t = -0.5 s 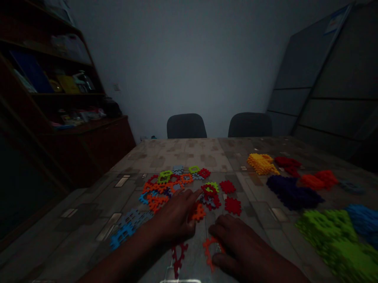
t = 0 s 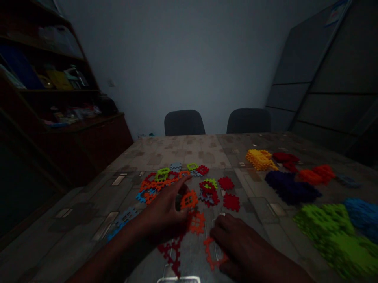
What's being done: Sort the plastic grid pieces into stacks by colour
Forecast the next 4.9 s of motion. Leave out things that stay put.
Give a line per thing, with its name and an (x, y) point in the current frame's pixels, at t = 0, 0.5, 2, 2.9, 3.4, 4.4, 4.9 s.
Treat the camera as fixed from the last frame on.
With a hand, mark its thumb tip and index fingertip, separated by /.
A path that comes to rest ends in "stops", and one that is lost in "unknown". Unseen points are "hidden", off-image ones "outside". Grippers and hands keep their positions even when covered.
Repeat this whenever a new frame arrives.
orange square frame piece: (215, 251) (226, 242) hidden hidden (235, 242) stops
orange four-pane grid piece: (189, 200) (190, 208) (187, 207) (189, 214) (204, 221) (207, 229) (207, 229)
orange four-pane grid piece: (196, 222) (196, 222) (198, 222) (210, 226) (211, 230) hidden hidden
left hand: (188, 210)/(192, 177) (186, 218)/(196, 183) (182, 218)/(195, 185) (181, 224)/(199, 195) (199, 235)/(210, 198) (188, 219)/(197, 201) (153, 199)/(153, 194)
right hand: (230, 272)/(214, 245) (241, 253)/(226, 237) (204, 235)/(201, 230) (210, 236)/(210, 219) (229, 214)/(220, 202) (238, 228)/(235, 234) (234, 228)/(229, 230)

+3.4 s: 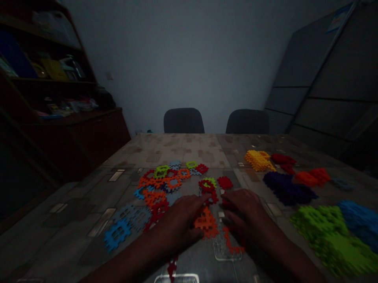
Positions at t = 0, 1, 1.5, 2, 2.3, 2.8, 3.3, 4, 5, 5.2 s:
orange four-pane grid piece: (204, 219) (206, 228) stops
orange square frame piece: hidden hidden (172, 184) (175, 185) (196, 197) (219, 221) (233, 226) (230, 233) hidden hidden
orange square frame piece: (184, 174) (184, 174) (184, 174) (184, 174) (184, 174) (184, 174) (186, 175) (212, 232) (234, 237) (234, 238)
left hand: (198, 233)/(210, 197) (187, 218)/(196, 199) (152, 196)/(151, 191) (173, 189)/(177, 172) (191, 207)/(198, 177) (193, 212)/(205, 183) (187, 179)/(188, 168) (213, 255)/(220, 202) (204, 244)/(213, 212) (206, 252)/(212, 211)
right hand: (228, 213)/(219, 201) (236, 227)/(233, 233) (232, 227)/(227, 229) (234, 227)/(229, 228) (230, 215)/(224, 209) (222, 217)/(218, 214) (242, 225)/(244, 231) (237, 221)/(235, 226) (261, 241)/(253, 239) (261, 256)/(233, 226)

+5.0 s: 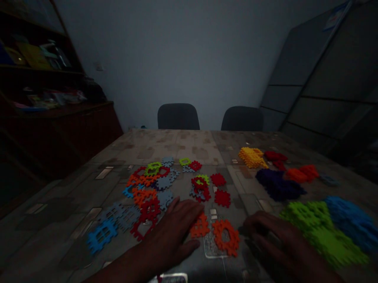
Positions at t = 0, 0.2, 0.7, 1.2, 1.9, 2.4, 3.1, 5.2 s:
orange square frame piece: (227, 241) (227, 241) (226, 235) (225, 236) (225, 239) (225, 240) (224, 237) (310, 171)
right hand: (252, 238)/(244, 236) (251, 252)/(224, 223) (234, 244)/(217, 214) (234, 254)/(214, 216) (237, 258)/(215, 216) (240, 258)/(217, 216) (237, 259)/(218, 214) (311, 181)/(296, 157)

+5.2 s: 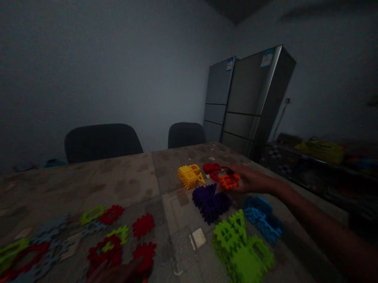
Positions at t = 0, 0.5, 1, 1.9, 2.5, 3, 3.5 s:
orange square frame piece: (229, 182) (247, 175) (253, 175) (244, 178) (242, 178) (242, 190) (237, 194)
orange four-pane grid piece: hidden (166, 228) (225, 180) (231, 182) (229, 182) stops
right hand: (231, 191)/(219, 170) (247, 180)/(240, 163) (253, 180)/(250, 163) (247, 186)/(243, 164) (246, 174)/(244, 172) (243, 186)/(244, 185) (242, 187)/(242, 188)

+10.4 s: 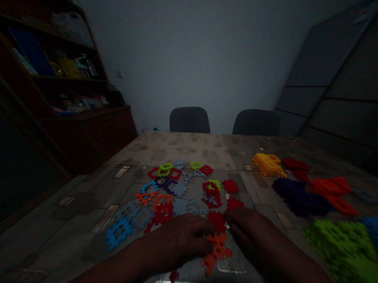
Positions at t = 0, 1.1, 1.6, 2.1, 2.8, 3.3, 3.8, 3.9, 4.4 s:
orange triangle piece: (145, 197) hidden hidden hidden (220, 245) (220, 250) hidden hidden hidden
left hand: (209, 255)/(216, 256) (154, 184)/(158, 182) (148, 197)/(147, 190) (158, 196)/(160, 196) (215, 265)/(213, 265) (196, 225)/(203, 219) (152, 189)/(160, 187) (152, 202)/(163, 195) (161, 195)/(162, 197)
right hand: (232, 225)/(226, 229) (236, 264)/(228, 254) unknown

